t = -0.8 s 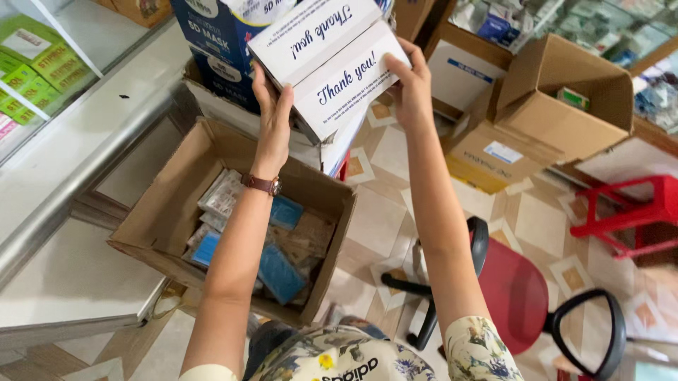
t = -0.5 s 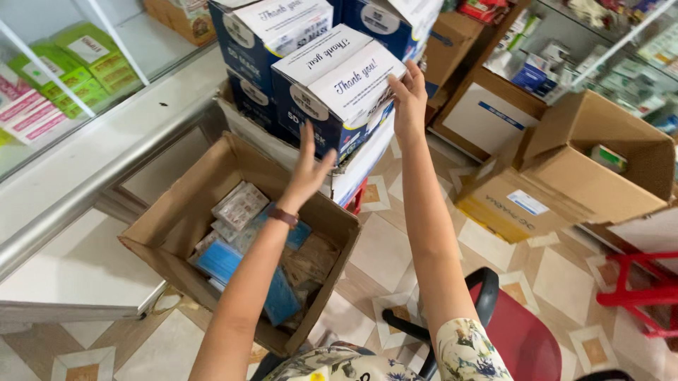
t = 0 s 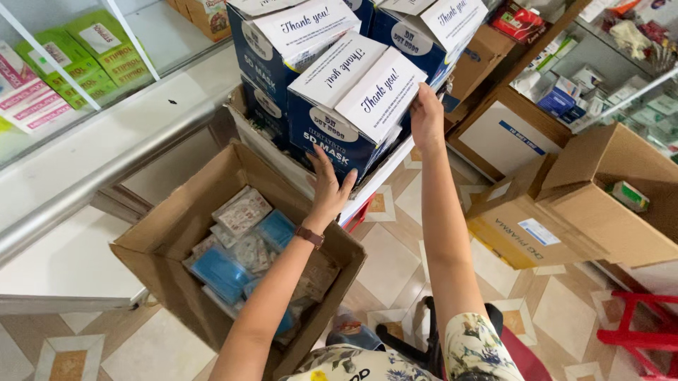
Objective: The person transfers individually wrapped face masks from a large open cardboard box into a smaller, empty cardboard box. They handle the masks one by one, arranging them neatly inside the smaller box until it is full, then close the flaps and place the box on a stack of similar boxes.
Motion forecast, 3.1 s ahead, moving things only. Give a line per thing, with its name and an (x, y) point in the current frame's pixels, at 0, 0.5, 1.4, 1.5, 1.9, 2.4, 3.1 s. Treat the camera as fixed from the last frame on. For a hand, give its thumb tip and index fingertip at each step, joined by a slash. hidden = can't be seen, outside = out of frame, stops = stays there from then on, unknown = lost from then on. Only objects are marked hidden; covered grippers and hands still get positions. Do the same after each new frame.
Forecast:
blue and white mask box: (355, 104) (351, 94) (350, 95) (349, 93) (344, 91) (338, 85) (345, 84)
left hand: (355, 171)/(314, 145) (344, 160)/(306, 129) (334, 161)/(306, 135) (335, 161)/(309, 137) (340, 174)/(322, 152) (349, 172)/(320, 151) (360, 167)/(323, 149)
right hand: (426, 84)/(414, 76) (405, 107)/(398, 93) (402, 115)/(396, 102) (400, 116)/(397, 103) (378, 142)/(387, 120) (367, 140)/(374, 119) (354, 145)/(365, 120)

